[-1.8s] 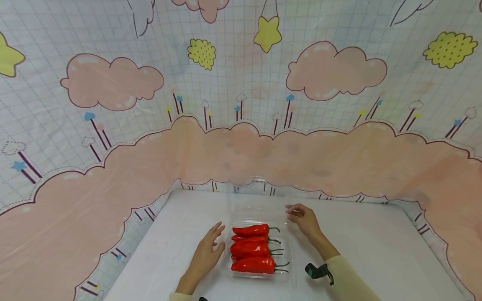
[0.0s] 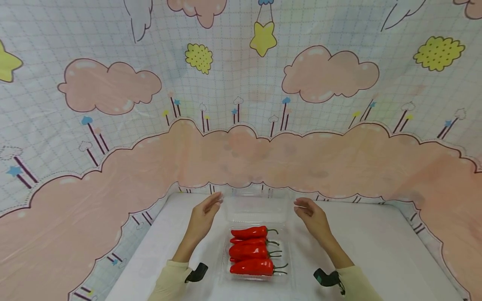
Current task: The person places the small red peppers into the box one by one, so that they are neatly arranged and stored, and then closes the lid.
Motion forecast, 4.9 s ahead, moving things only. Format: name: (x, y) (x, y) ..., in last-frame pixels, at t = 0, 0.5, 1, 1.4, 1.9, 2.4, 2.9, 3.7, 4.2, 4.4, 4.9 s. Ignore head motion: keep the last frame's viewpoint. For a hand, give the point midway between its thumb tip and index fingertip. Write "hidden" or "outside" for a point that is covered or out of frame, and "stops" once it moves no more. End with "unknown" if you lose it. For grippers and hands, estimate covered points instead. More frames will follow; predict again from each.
clear plastic clamshell box of red peppers: (255, 249) (255, 249) (255, 248) (255, 248) (255, 243) (257, 236) stops
left hand: (215, 198) (215, 202) (214, 210) (215, 217) (216, 222) (221, 229) (222, 234) (222, 240) (222, 244) (222, 246) (221, 248)
right hand: (289, 204) (289, 203) (286, 211) (285, 219) (285, 224) (284, 229) (283, 235) (283, 241) (285, 245) stops

